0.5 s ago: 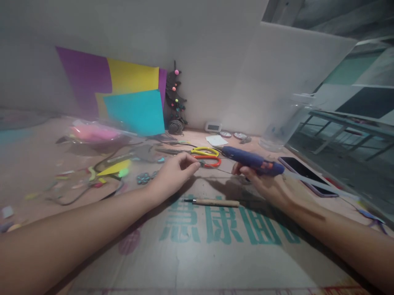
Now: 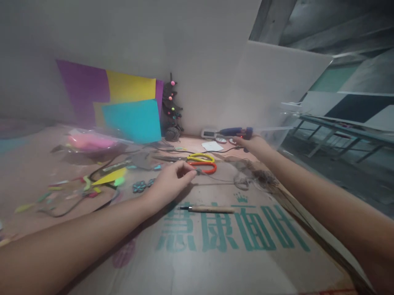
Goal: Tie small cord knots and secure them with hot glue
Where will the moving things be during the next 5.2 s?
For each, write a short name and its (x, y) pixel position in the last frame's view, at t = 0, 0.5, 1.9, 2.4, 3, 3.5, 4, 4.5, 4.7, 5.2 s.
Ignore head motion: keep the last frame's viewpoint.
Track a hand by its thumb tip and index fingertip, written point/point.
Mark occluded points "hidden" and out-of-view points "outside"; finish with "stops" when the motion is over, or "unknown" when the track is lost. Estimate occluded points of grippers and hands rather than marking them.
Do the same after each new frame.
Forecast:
blue hot glue gun: (237, 132) (230, 144) stops
right hand: (233, 139)/(234, 141) (236, 147)/(239, 150) (205, 179)/(202, 174) (200, 180)/(204, 173) (205, 173)/(204, 176) (201, 181)/(202, 174) (204, 176)/(203, 174) (207, 172)/(207, 178) stops

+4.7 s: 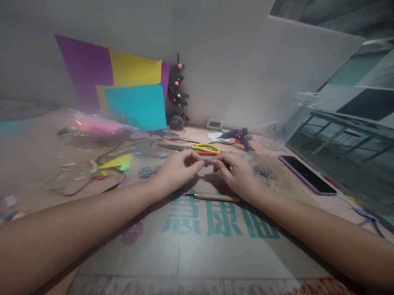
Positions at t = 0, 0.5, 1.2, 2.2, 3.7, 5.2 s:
right hand: (213, 161)/(213, 169) (212, 161)/(210, 168) (212, 163)/(208, 164) (205, 166)/(206, 166) stops

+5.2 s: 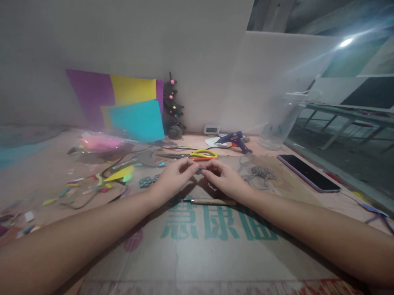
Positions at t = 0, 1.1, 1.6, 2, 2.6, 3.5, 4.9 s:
left hand: (199, 164)/(198, 171) (198, 168)/(197, 170) (200, 168)/(199, 172) (202, 170)/(201, 174) (202, 167)/(199, 174) (200, 169)/(199, 173) (192, 160)/(190, 170)
right hand: (201, 172)/(203, 174) (202, 169)/(203, 170) (202, 166)/(203, 170) (202, 168)/(205, 172) (200, 170)/(205, 173) (202, 168)/(205, 171) (205, 163)/(208, 168)

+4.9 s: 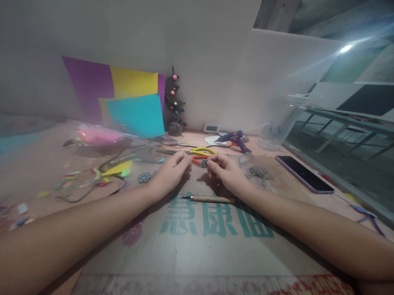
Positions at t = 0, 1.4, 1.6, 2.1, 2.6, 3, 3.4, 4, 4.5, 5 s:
left hand: (193, 156)/(190, 167) (199, 163)/(197, 166) (200, 165)/(198, 168) (200, 165)/(198, 170) (202, 167)/(201, 169) (201, 167)/(199, 171) (201, 168)/(198, 173) (201, 167)/(200, 172) (198, 166)/(195, 171) (199, 165)/(196, 171)

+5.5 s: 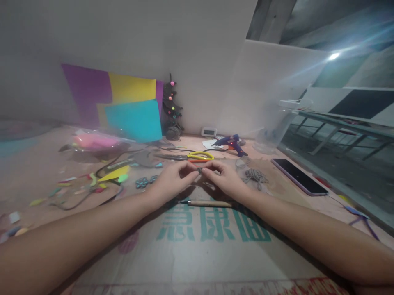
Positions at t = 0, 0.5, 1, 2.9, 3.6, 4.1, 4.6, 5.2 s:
scissors with yellow and red handles: (187, 157) (187, 157) (187, 157) hidden (197, 152) (234, 152) (237, 159) (230, 164)
small grey cord knot: (200, 170) (200, 170) (199, 168) (202, 175) (201, 175) (195, 164) (194, 163) (198, 165)
left hand: (200, 172)/(198, 176) (198, 171)/(199, 174) (196, 169)/(195, 173) (199, 177)/(199, 182) (198, 176)/(199, 180) (194, 166)/(192, 171) (193, 165)/(191, 169) (194, 172)/(195, 174)

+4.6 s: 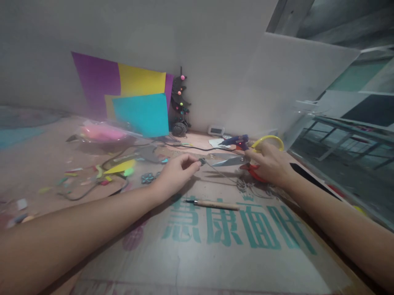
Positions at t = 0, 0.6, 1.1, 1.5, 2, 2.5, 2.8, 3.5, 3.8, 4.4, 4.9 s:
scissors with yellow and red handles: (244, 161) (237, 165) (235, 167) (235, 167) (236, 166) (236, 166) (237, 166) (238, 167) (238, 168) (234, 159) (227, 165)
small grey cord knot: (202, 161) (205, 164) stops
left hand: (201, 163)/(198, 168) (201, 171)/(201, 173) (201, 173)/(203, 173) (202, 173)/(204, 172) (205, 171)/(205, 173) (204, 173)/(206, 172) (205, 171)/(205, 173) (202, 174)/(204, 172) (204, 172)/(204, 174) (205, 166)/(202, 171) (205, 168)/(201, 173)
right hand: (243, 164)/(243, 155) (235, 170)/(235, 161) (236, 170)/(234, 161) (237, 169)/(234, 162) (238, 169)/(236, 161) (238, 168)/(236, 161) (240, 169)/(237, 163) (238, 169)/(237, 160) (241, 169)/(238, 162) (234, 167)/(234, 155) (242, 157)/(246, 157)

